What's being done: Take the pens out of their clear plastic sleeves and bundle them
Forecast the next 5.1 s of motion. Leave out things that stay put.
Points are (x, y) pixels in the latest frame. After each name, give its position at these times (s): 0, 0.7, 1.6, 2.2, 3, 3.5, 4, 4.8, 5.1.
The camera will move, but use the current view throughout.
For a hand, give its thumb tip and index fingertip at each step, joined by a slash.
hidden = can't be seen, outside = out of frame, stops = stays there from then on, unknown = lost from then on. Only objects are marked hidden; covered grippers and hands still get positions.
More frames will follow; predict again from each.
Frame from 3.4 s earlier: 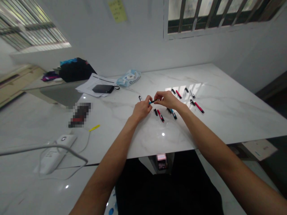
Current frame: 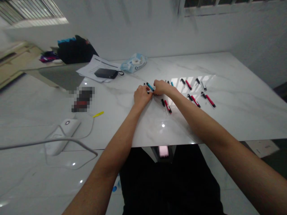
white and black pen: (147, 89) (147, 83) (145, 83) (147, 83) hidden hidden hidden hidden hidden
black pen grip section: (169, 82) (169, 82) (169, 82) (168, 81) (152, 85) (152, 88) (151, 88) (145, 82) (145, 82)
small metal pen tip: hidden (166, 81) (166, 81) hidden hidden hidden (161, 83) (150, 80) (151, 79)
left hand: (150, 92)/(150, 91) (148, 89)/(149, 87) (148, 93)/(151, 89) (149, 90)/(150, 87) (154, 80)/(152, 82) (154, 83)/(151, 81) (154, 83)/(151, 82) (151, 80)/(149, 81) (153, 80)/(149, 81)
right hand: (155, 93)/(154, 85) (149, 94)/(148, 88) (173, 85)/(168, 76) (168, 87)/(165, 80) (150, 91)/(147, 81) (159, 83)/(158, 77) (164, 83)/(160, 82) (146, 82)/(148, 77) (148, 81)/(151, 77)

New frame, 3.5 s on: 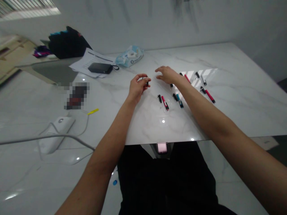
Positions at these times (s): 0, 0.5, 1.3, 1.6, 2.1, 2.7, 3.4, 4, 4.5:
black pen grip section: (147, 84) (147, 84) (140, 78) (140, 78) (139, 78) (139, 78) (140, 77) (141, 77) (143, 76)
small metal pen tip: hidden (158, 78) (146, 75) stops
right hand: (156, 78)/(154, 72) (161, 78)/(157, 78) (140, 77)/(143, 72) (143, 76)/(147, 71) (143, 76)/(146, 73) (143, 77)/(147, 73) (144, 76)/(147, 76) (145, 74)/(147, 77) (145, 74)/(149, 78)

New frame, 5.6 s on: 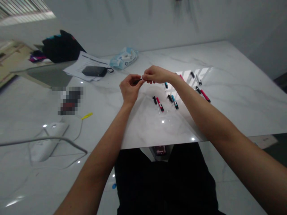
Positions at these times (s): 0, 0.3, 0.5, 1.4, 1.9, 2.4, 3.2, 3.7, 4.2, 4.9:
black pen grip section: (137, 80) (134, 78) (128, 74) (134, 76) (140, 78) (139, 81) hidden hidden hidden hidden
teal pen barrel: (166, 85) (166, 85) (166, 85) (166, 85) (166, 85) (166, 82) (150, 89) (147, 87) (147, 87) (149, 89)
left hand: (147, 79)/(140, 78) (143, 76)/(137, 75) (134, 72)/(132, 72) (140, 74)/(136, 69) (146, 78)/(144, 76) (146, 77)/(147, 78) (150, 77)/(148, 81) (149, 79)/(147, 78) (147, 78)/(146, 77) (153, 83)/(151, 81)
right hand: (141, 79)/(146, 81) (139, 78)/(145, 82) (142, 82)/(147, 83) (170, 79)/(167, 65) (165, 86)/(162, 71) (166, 89)/(160, 75) (151, 96)/(141, 79) (160, 84)/(157, 82) (163, 84)/(159, 85) (157, 77)/(157, 75)

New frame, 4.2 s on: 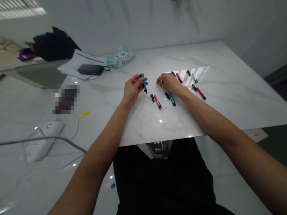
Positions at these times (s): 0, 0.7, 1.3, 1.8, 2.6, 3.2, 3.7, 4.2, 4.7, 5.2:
teal pen barrel: (144, 84) (147, 86) (150, 88) stops
thin pen refill: (158, 81) (160, 81) (158, 81) (157, 82) (159, 82) (163, 78) (167, 77) (164, 73) (160, 67) (159, 68)
left hand: (145, 76)/(143, 75) (151, 81)/(148, 79) (154, 84)/(151, 81) (155, 84)/(151, 82) (152, 82)/(149, 80) (151, 83)/(149, 80) (151, 82)/(149, 80) (152, 82)/(149, 80) (155, 85)/(152, 83) (155, 86)/(153, 84)
right hand: (160, 82)/(156, 83) (154, 75)/(154, 74) (150, 78)/(152, 76) (149, 80)/(150, 77) (164, 84)/(163, 80) (165, 79)/(164, 77) (164, 74)/(163, 73) (159, 77)/(158, 74) (157, 71)/(158, 71) (153, 75)/(156, 74)

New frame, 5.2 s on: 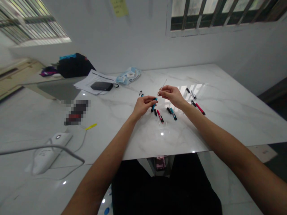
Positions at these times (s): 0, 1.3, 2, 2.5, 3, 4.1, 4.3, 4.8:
black pen grip section: hidden hidden hidden hidden hidden hidden (156, 102) (165, 89)
teal pen barrel: (154, 105) (148, 98) (148, 97) (146, 102) (147, 103) (153, 103) (152, 103) (148, 100)
thin pen refill: (162, 87) (147, 87) (153, 93) (156, 98) (157, 99) (157, 98) (157, 97) (151, 90)
left hand: (159, 102)/(157, 99) (150, 94)/(148, 93) (149, 96)/(150, 98) (152, 99)/(149, 106) (153, 100)/(150, 106) (158, 109)/(156, 102) (158, 108)/(155, 102) (151, 90)/(154, 96)
right hand: (158, 93)/(160, 92) (150, 99)/(150, 101) (165, 92)/(166, 92) (164, 95)/(165, 91) (160, 99)/(161, 94) (153, 104)/(153, 103) (153, 104)/(154, 103) (163, 87)/(162, 88)

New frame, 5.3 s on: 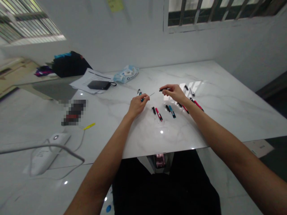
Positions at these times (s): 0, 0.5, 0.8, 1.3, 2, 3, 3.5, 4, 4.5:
black pen grip section: (163, 90) (159, 95) (157, 98) stops
teal pen barrel: (143, 99) (145, 101) (148, 101) (149, 102) (149, 101) hidden hidden (149, 102) hidden
left hand: (148, 97)/(149, 101) (151, 99)/(152, 103) (153, 100)/(154, 103) stops
right hand: (163, 92)/(160, 90) (159, 96)/(157, 95) (156, 100)/(157, 98) (155, 100)/(156, 99) (156, 98)/(157, 96) (156, 97)/(159, 97) (156, 94)/(161, 99) (155, 98)/(158, 96) (155, 97)/(158, 95)

